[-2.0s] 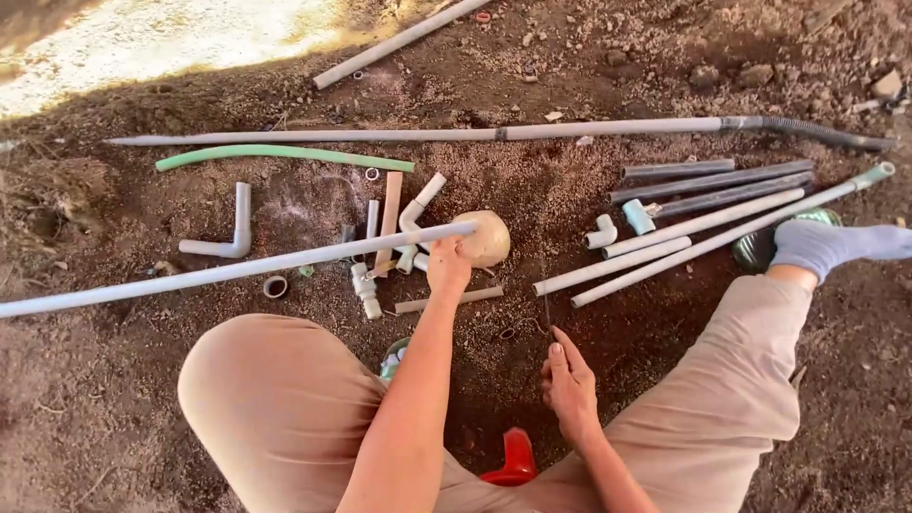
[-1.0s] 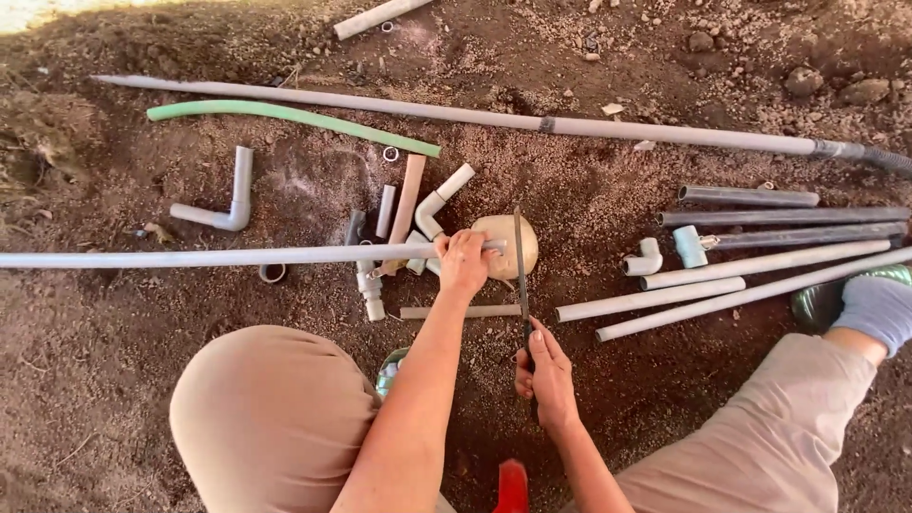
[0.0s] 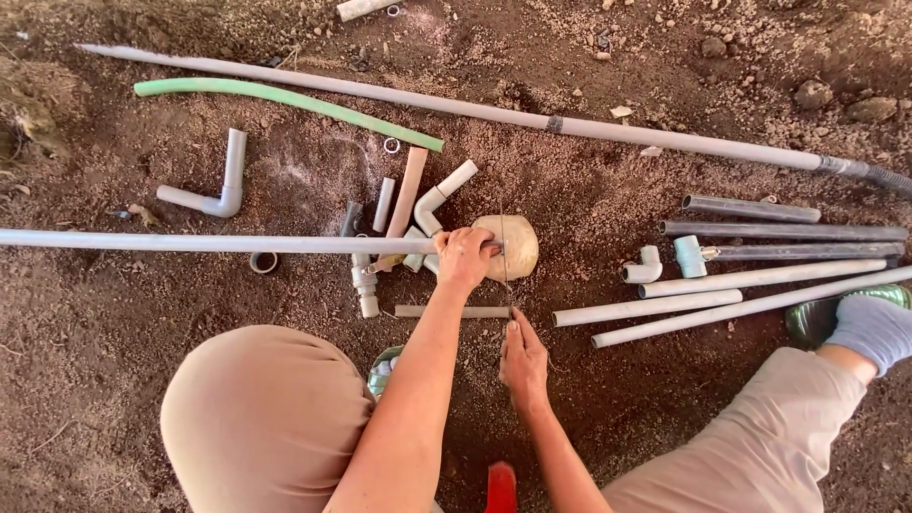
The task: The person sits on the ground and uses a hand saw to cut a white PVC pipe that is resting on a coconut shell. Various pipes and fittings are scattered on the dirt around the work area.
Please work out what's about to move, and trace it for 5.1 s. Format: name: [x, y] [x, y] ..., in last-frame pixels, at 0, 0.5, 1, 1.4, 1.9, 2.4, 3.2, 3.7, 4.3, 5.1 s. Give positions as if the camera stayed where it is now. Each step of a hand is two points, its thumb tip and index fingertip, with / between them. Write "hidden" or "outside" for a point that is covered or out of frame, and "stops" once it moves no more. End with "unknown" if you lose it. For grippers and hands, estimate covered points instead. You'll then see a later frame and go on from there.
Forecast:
long pale gray PVC pipe: [252, 244] [252, 246] [255, 243] [257, 243] [257, 242] [267, 243] [263, 240] [265, 241] stops
thin hand saw blade: [507, 278] [503, 241] [505, 250] [504, 268] [530, 277] [506, 278] [503, 248] [503, 258] [506, 278] [506, 281]
right hand: [516, 326]/[511, 312] [506, 284]/[509, 273] [512, 298]/[508, 285] [509, 318]/[508, 304] [529, 319]/[532, 309] [515, 325]/[512, 312] [507, 284]/[502, 274] [511, 303]/[508, 294] [513, 322]/[511, 311] [513, 332]/[512, 320]

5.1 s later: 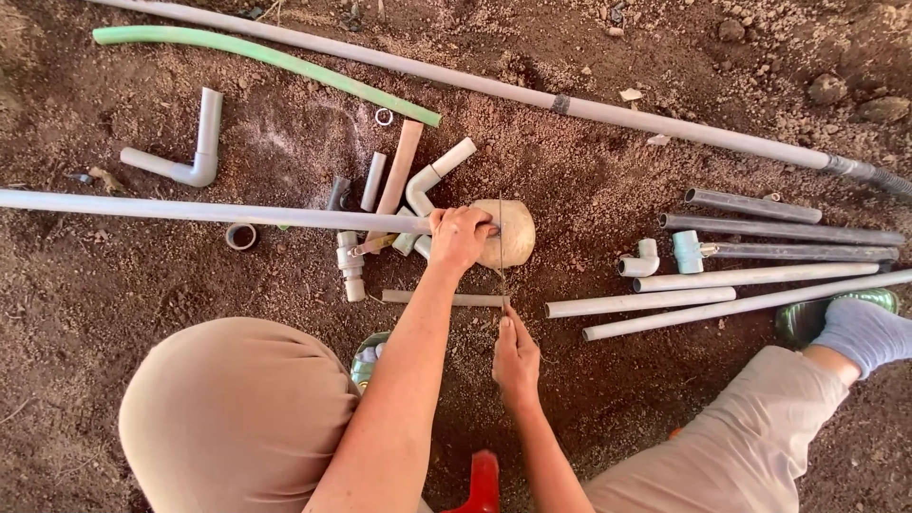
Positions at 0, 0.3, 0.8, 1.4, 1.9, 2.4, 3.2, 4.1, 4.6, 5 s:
thin hand saw blade: [502, 271] [500, 223] [501, 269] [501, 259] [500, 220] [501, 269] [497, 273] [499, 250] [502, 216] [502, 273]
right hand: [507, 324]/[505, 312] [506, 257]/[506, 250] [511, 320]/[506, 307] [504, 313]/[501, 301] [502, 257]/[505, 250] [505, 318]/[501, 303] [496, 326]/[499, 309] [505, 303]/[502, 292] [506, 257]/[504, 255] [506, 328]/[505, 318]

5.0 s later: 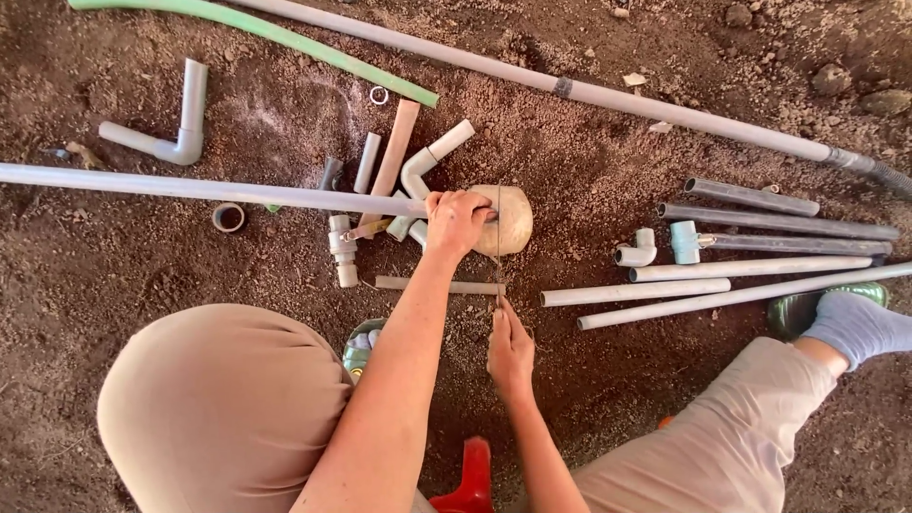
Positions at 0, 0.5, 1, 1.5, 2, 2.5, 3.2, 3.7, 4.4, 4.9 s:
thin hand saw blade: [499, 259] [498, 201] [500, 207] [500, 222] [498, 249] [499, 205] [499, 203] [499, 230] [499, 202] [499, 258]
right hand: [503, 315]/[501, 305] [503, 237]/[504, 229] [501, 245]/[503, 241] [503, 264]/[504, 257] [502, 298]/[501, 285] [502, 244]/[504, 236] [502, 242]/[504, 235] [500, 285]/[500, 273] [505, 243]/[504, 232] [496, 312]/[498, 299]

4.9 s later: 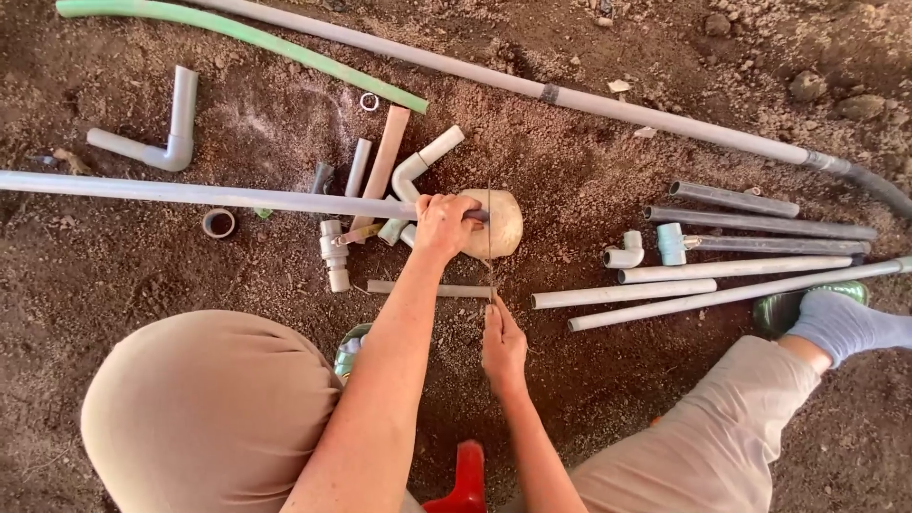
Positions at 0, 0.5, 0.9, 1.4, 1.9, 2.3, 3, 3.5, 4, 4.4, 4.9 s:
thin hand saw blade: [490, 259] [491, 204] [491, 261] [490, 204] [491, 260] [489, 257] [492, 249] [491, 204] [492, 258] [491, 201] [491, 259]
right hand: [488, 313]/[490, 301] [493, 240]/[495, 234] [492, 312]/[494, 299] [496, 244]/[497, 235] [494, 309]/[498, 296] [486, 308]/[490, 294] [489, 302]/[492, 289] [493, 239]/[498, 232] [494, 312]/[497, 297] [490, 238]/[497, 228] [492, 311]/[497, 293]

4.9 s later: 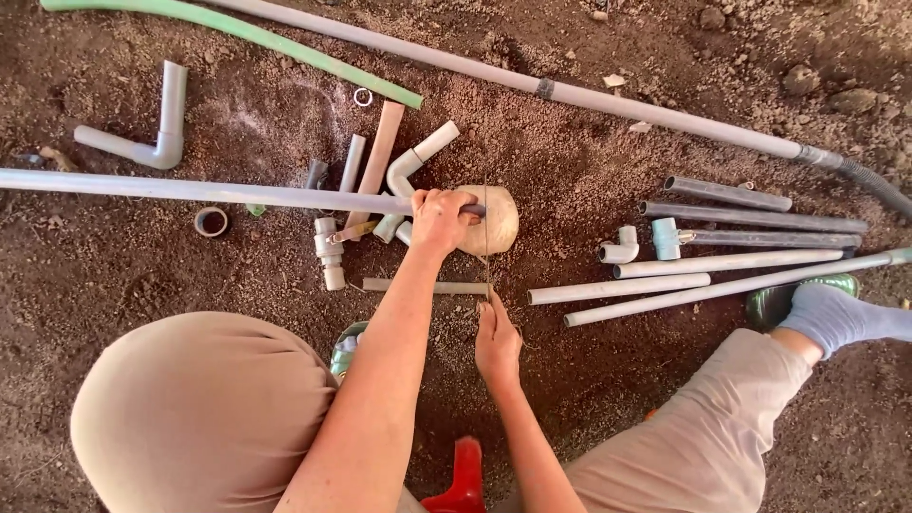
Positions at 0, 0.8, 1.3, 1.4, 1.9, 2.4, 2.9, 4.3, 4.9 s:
thin hand saw blade: [486, 256] [486, 243] [487, 205] [487, 208] [487, 260] [486, 203] [485, 259] [523, 234] [507, 262]
left hand: [475, 218]/[473, 203] [477, 217]/[474, 200] [478, 215]/[474, 199] [477, 218]/[473, 201] [475, 217]/[473, 202] [474, 215]/[474, 200] [476, 215]/[472, 200] [490, 227]/[487, 209] [492, 223]/[488, 207]
right hand: [487, 309]/[492, 291] [485, 295]/[489, 279] [489, 245]/[495, 236] [489, 244]/[494, 234] [491, 312]/[498, 298] [489, 243]/[493, 232] [485, 307]/[492, 295] [527, 289]/[522, 275] [512, 319]/[511, 299]

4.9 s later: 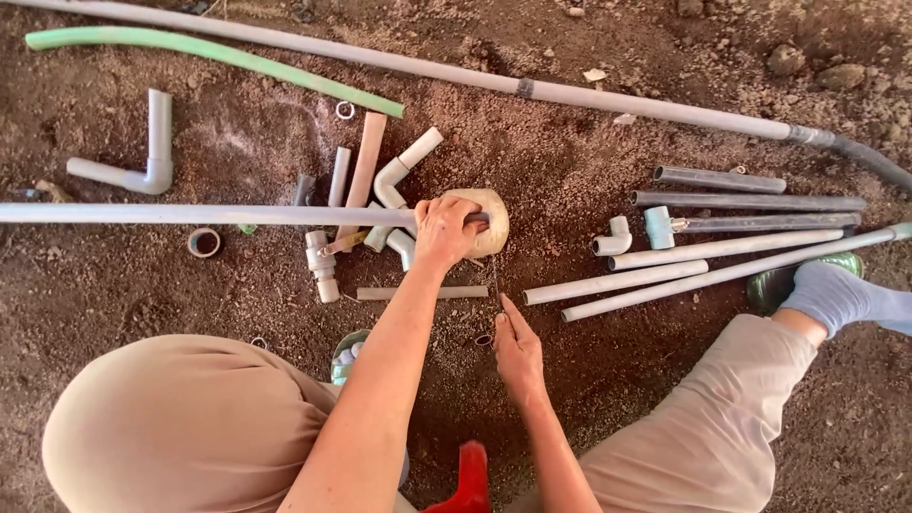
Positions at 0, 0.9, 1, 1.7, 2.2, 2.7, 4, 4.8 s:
long pale gray PVC pipe: [244, 215] [248, 213] [249, 215] [245, 211] [247, 214] [243, 212] [250, 214] [281, 236]
thin hand saw blade: [496, 262] [493, 260] [493, 260] [488, 199] [492, 246] [491, 210] [490, 257] [501, 262]
left hand: [482, 225]/[476, 209] [486, 223]/[478, 208] [485, 223]/[478, 209] [480, 221]/[477, 208] [485, 223]/[478, 209] [486, 222]/[479, 208] [487, 222]/[479, 208] [384, 357]/[381, 382]
right hand: [504, 319]/[503, 300] [503, 317]/[501, 297] [501, 318]/[497, 298] [495, 241]/[495, 230] [507, 304]/[502, 288] [495, 253]/[497, 241] [496, 312]/[495, 293] [515, 322]/[514, 309]

